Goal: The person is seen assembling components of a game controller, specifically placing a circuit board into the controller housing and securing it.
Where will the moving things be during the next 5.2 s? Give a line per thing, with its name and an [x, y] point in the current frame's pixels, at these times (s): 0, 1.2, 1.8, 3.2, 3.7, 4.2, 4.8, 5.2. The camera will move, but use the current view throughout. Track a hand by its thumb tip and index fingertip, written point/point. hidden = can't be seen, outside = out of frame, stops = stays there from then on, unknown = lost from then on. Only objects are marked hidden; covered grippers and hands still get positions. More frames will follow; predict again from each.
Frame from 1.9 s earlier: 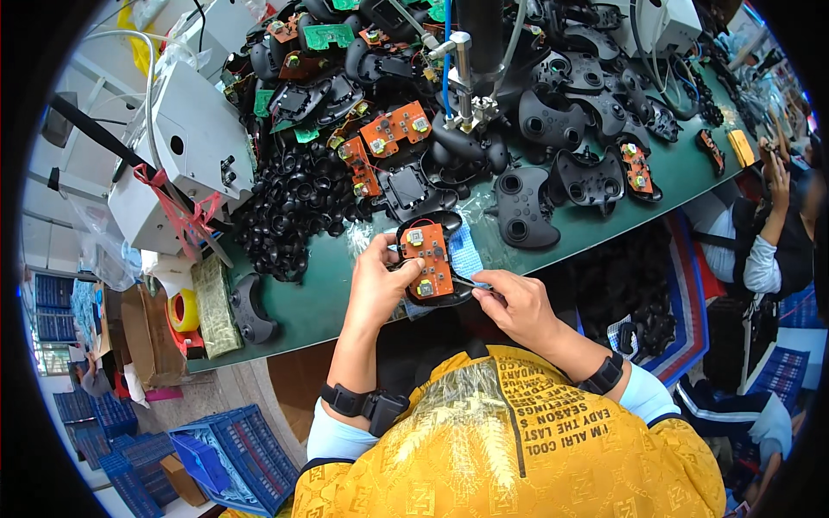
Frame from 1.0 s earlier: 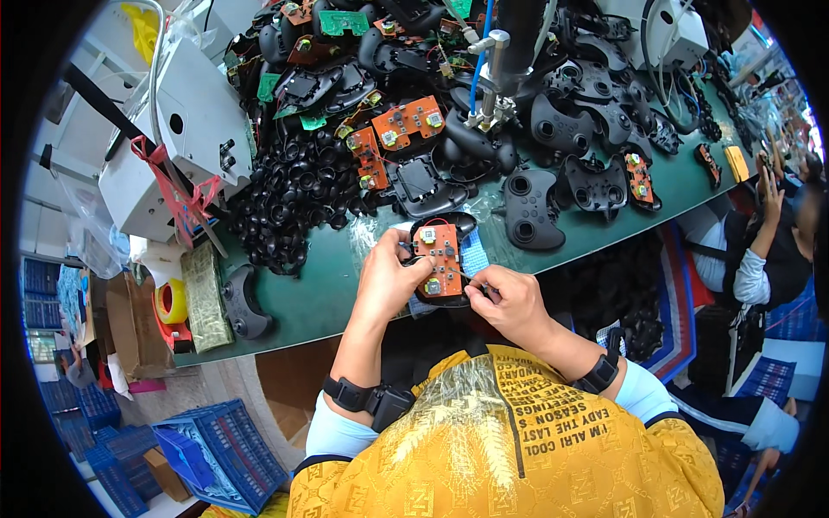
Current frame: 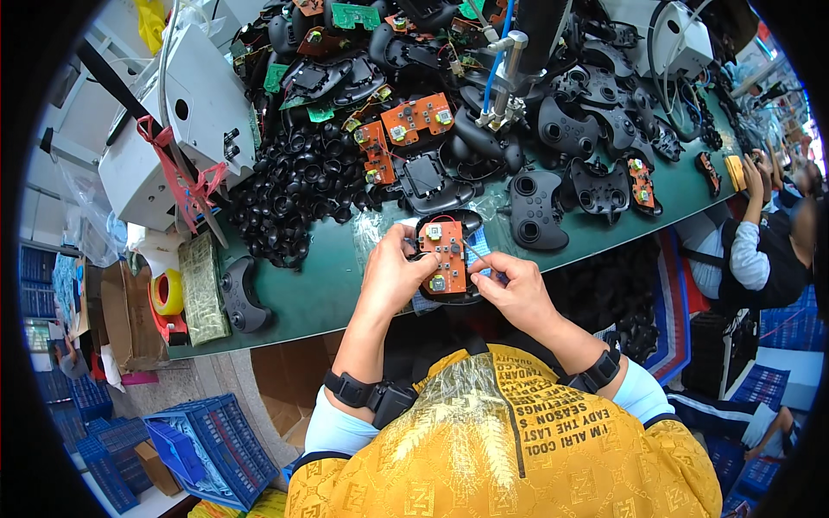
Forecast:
metal tweezers: [487, 273] hidden [483, 313] [509, 268] [496, 249] [496, 265] stops
right hand: [476, 278]/[478, 272] [482, 294]/[477, 277] [499, 307]/[489, 291] [513, 284]/[517, 261] [497, 258]/[499, 225] [497, 301]/[482, 285] stops

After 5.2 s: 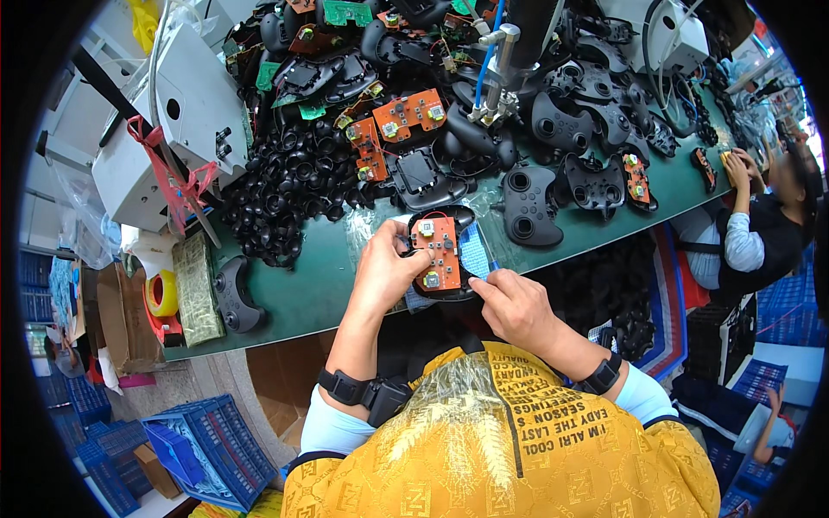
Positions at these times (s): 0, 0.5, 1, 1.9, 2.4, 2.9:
right hand: [489, 301]/[476, 281] [499, 295]/[490, 277] [497, 300]/[488, 282] [474, 223]/[468, 207] [471, 219]/[471, 204] [535, 216]/[535, 204]

